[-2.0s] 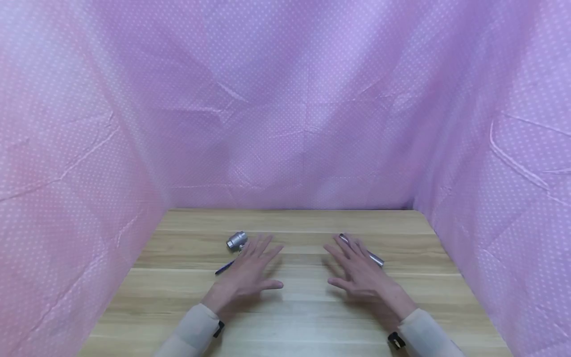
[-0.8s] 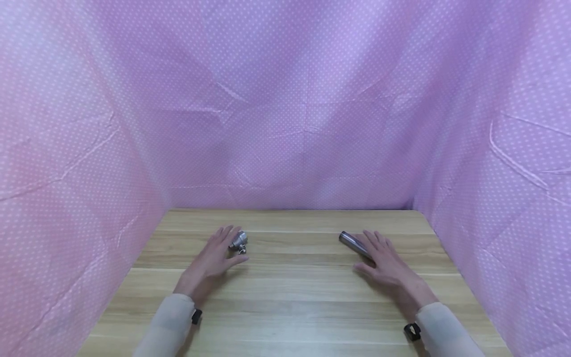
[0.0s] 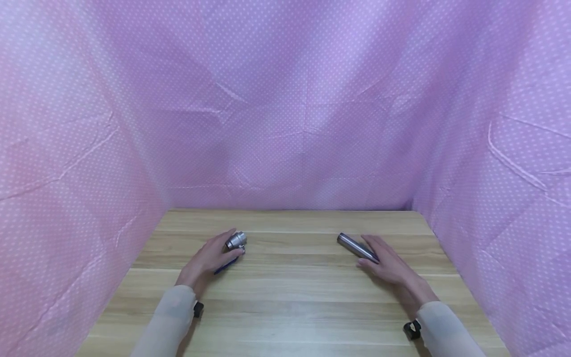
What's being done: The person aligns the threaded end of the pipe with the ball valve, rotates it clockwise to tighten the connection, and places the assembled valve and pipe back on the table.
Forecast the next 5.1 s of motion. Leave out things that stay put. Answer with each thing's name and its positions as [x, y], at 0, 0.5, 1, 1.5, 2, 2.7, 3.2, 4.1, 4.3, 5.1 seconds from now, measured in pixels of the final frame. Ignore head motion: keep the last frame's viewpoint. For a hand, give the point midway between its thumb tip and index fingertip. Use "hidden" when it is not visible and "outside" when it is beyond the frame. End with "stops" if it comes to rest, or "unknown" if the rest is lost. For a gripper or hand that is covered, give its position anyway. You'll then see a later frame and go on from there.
steel ball valve with blue handle: [236, 241] [235, 241] [236, 241] [236, 241] [236, 239] [240, 234] [253, 233] [272, 240] [276, 240] [283, 246]
threaded steel pipe: [360, 249] [359, 250] [359, 248] [359, 249] [359, 246] [357, 246] [350, 241] [340, 241] [338, 242] [333, 248]
left hand: [234, 240] [236, 244] [236, 244] [235, 242] [234, 241] [238, 237] [252, 235] [270, 243] [274, 244] [282, 250]
right hand: [361, 249] [361, 254] [363, 256] [364, 257] [366, 254] [366, 251] [359, 246] [350, 247] [348, 248] [346, 254]

